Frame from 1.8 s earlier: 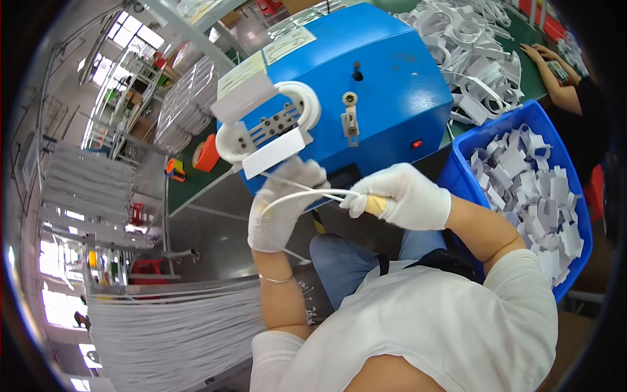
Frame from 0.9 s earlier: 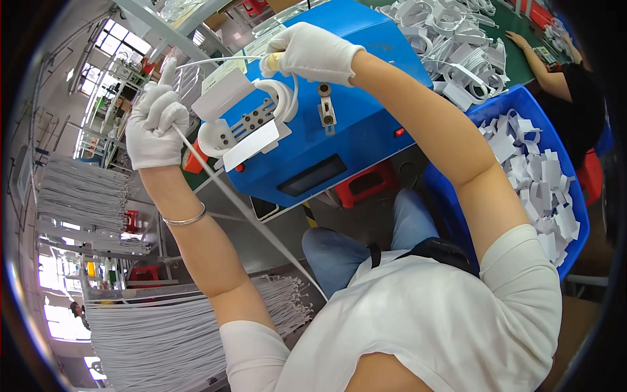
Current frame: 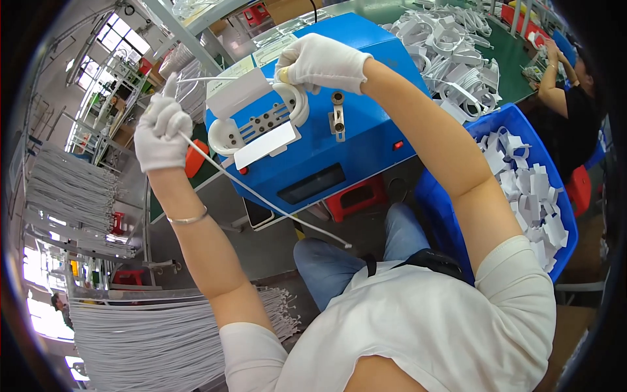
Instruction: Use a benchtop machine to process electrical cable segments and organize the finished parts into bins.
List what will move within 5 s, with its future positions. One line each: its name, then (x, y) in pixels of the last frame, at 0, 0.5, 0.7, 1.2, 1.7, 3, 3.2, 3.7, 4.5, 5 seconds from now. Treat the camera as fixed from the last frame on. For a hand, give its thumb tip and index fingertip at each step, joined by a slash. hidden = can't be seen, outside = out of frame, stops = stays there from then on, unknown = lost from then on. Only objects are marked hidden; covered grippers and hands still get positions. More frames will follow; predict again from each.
white electrical cable: (289, 96) (293, 95) (223, 128) (222, 143) (228, 140) (293, 94) (299, 101) (225, 137) (308, 118) (303, 112)
left hand: (154, 97)/(174, 78) (160, 152)/(173, 130) (186, 182)/(194, 171) (217, 185)/(224, 178) (252, 168)/(269, 160) (238, 78)/(249, 72) (206, 118)/(211, 107) (223, 175)/(227, 176) (206, 134)/(214, 132) (215, 122)/(215, 128)
right hand: (275, 77)/(280, 83) (319, 39)/(311, 42) (376, 75)/(367, 79) (401, 136)/(394, 141) (372, 184)/(369, 185) (244, 27)/(240, 27) (245, 33)/(238, 32) (353, 141)/(343, 135) (391, 102)/(394, 104) (368, 32)/(368, 29)

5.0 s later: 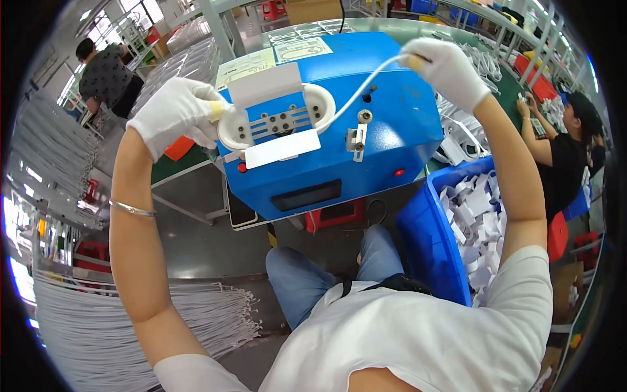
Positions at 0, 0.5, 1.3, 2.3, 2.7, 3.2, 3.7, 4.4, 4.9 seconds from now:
white electrical cable: (323, 122) (324, 100) (237, 128) (255, 116) (244, 119) (267, 113) (268, 103) (252, 117) (328, 37)
white cardboard cable sleeve: (275, 119) (275, 119) (275, 125) (277, 130) (271, 133) (277, 130) (283, 124) (265, 136) (319, 44)
left hand: (227, 109)/(224, 115) (272, 52)/(287, 51) (222, 113)/(224, 102) (259, 108)/(253, 82) (255, 103)/(253, 84) (246, 106)/(243, 87) (221, 157)/(223, 136) (280, 190)/(285, 141) (266, 213)/(216, 133)
right hand: (405, 59)/(405, 56) (278, 41)/(269, 39) (304, 98)/(291, 89) (279, 90)/(276, 86) (283, 94)/(277, 90) (273, 96)/(275, 88) (287, 102)/(287, 87) (291, 112)/(280, 109) (354, 50)/(347, 40)

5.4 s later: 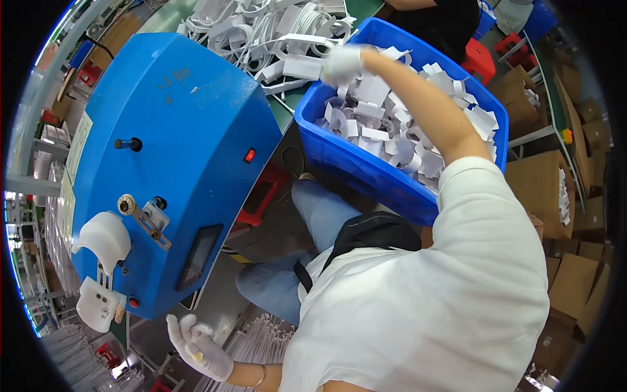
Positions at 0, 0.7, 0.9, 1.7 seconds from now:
white cardboard cable sleeve: hidden (331, 150) (307, 264) (102, 277)
left hand: (188, 346)/(171, 313) (237, 264)/(225, 247) (266, 293)/(274, 284) (94, 310)/(83, 308)
right hand: (340, 83)/(339, 78) (317, 124)/(300, 126) (260, 253)/(253, 253) (126, 213)/(122, 209)

